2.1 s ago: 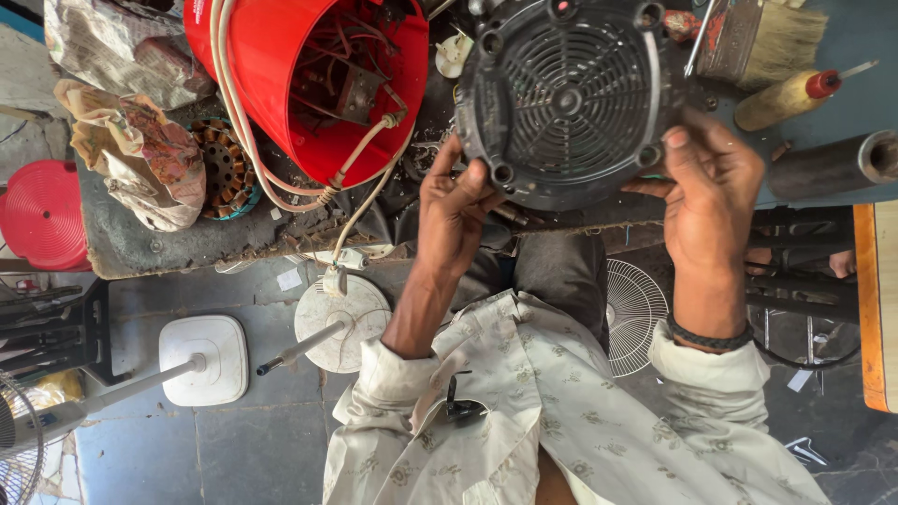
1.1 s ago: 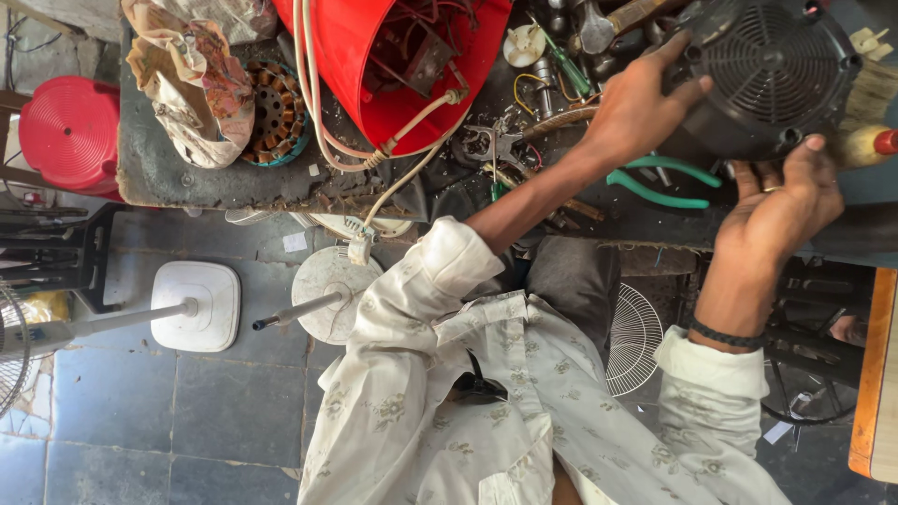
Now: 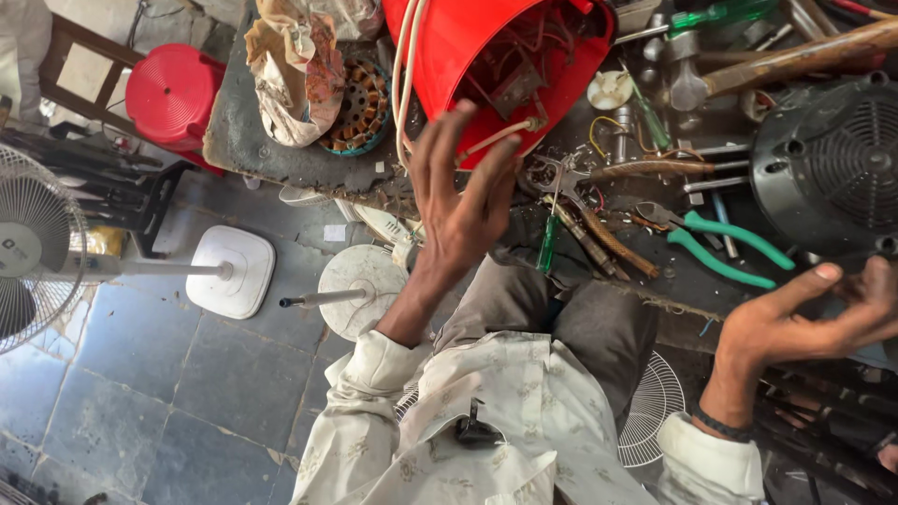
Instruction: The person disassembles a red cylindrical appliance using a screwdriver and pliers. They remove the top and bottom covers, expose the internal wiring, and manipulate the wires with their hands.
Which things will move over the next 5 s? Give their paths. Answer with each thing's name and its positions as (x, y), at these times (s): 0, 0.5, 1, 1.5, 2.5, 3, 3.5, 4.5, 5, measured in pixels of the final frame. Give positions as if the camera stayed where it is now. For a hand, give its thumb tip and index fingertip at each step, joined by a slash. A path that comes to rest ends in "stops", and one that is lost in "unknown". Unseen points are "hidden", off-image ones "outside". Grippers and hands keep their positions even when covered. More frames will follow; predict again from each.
red cylindrical appliance body: (498, 70) (490, 75) (497, 94) (500, 117) (495, 119) (503, 117) stops
cream power cord with plug: (407, 151) (391, 162) (399, 170) (403, 171) (405, 167) (431, 176) (442, 175) stops
red internal wires: (533, 42) (533, 42) (533, 42) (533, 42) (533, 42) (533, 42) (524, 66) (507, 110) (516, 137)
yellow insulation tape: hidden hidden hidden hidden hidden hidden hidden (540, 144) (545, 167)
left hand: (515, 163)/(511, 139) (502, 148)/(485, 132) (506, 158)/(486, 147) (493, 156)/(478, 147) (487, 160)/(478, 156) (504, 177)/(505, 161) (543, 93)/(524, 85) (515, 130)/(513, 105) (533, 156)/(526, 136)
right hand: (832, 276)/(879, 261) (827, 276)/(829, 260) (827, 261)/(817, 259) (600, 195)/(611, 165) (555, 194)/(561, 174) (559, 192)/(563, 165) (554, 200)/(558, 169) (572, 197)/(559, 158) (557, 165)/(551, 147)

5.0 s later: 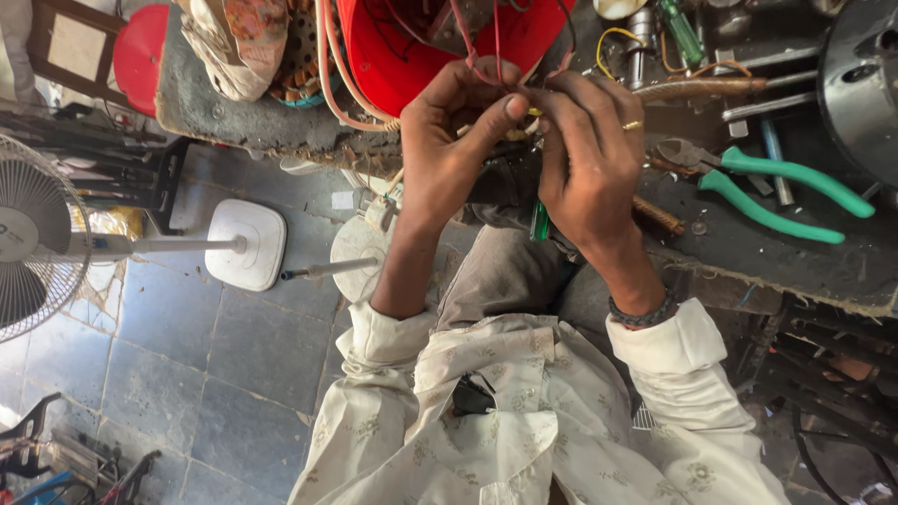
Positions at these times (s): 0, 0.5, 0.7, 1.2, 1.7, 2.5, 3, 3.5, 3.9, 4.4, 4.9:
red internal wires: (488, 70) (492, 74) (484, 76) (481, 75) (487, 72) (488, 79) (491, 75) (504, 77) (507, 75) (493, 72) (501, 80)
yellow insulation tape: (533, 111) (538, 105) (539, 99) (536, 110) (527, 117) (533, 119) (534, 123) (544, 124) (540, 125) (538, 132) (541, 132)
left hand: (517, 97)/(510, 71) (516, 98)/(520, 75) (506, 97)/(514, 78) (508, 106)/(511, 83) (497, 104)/(495, 75) (519, 123)/(530, 105) (519, 116)/(520, 110) (538, 125)/(527, 120) (541, 118)/(524, 126) (519, 112)/(519, 114) (531, 118)/(521, 124)
right hand: (550, 108)/(540, 84) (558, 110)/(555, 94) (567, 106)/(570, 64) (565, 103)/(559, 80) (556, 127)/(546, 105) (552, 128)/(543, 104) (540, 131)/(550, 112) (549, 136)/(562, 121) (526, 136)/(552, 127) (561, 141)/(571, 114) (528, 125)/(554, 116)

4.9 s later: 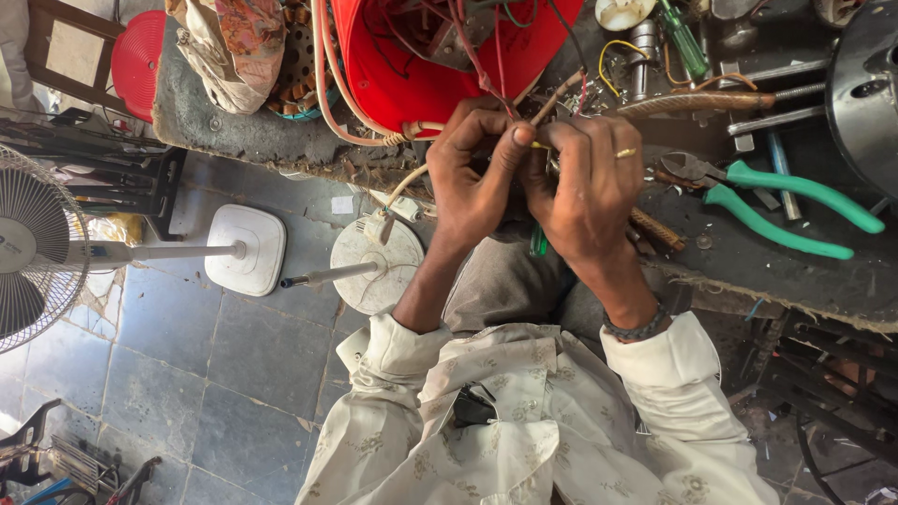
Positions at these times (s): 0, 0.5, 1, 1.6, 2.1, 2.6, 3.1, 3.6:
yellow insulation tape: (539, 144) (546, 145) (529, 138) (546, 160) (553, 129) (543, 147) (527, 173) (536, 152)
left hand: (529, 130)/(519, 135) (530, 138)/(522, 132) (542, 153)/(537, 139) (535, 148)/(530, 141) (533, 144)/(530, 130) (533, 146)/(531, 135) (522, 137)/(522, 134) (522, 143)/(523, 137)
right hand: (526, 137)/(552, 129) (551, 148)/(555, 117) (553, 154)/(565, 150) (569, 159)/(578, 133) (536, 121)/(563, 105) (549, 153)/(556, 146) (531, 216)/(535, 201) (536, 153)/(554, 145)

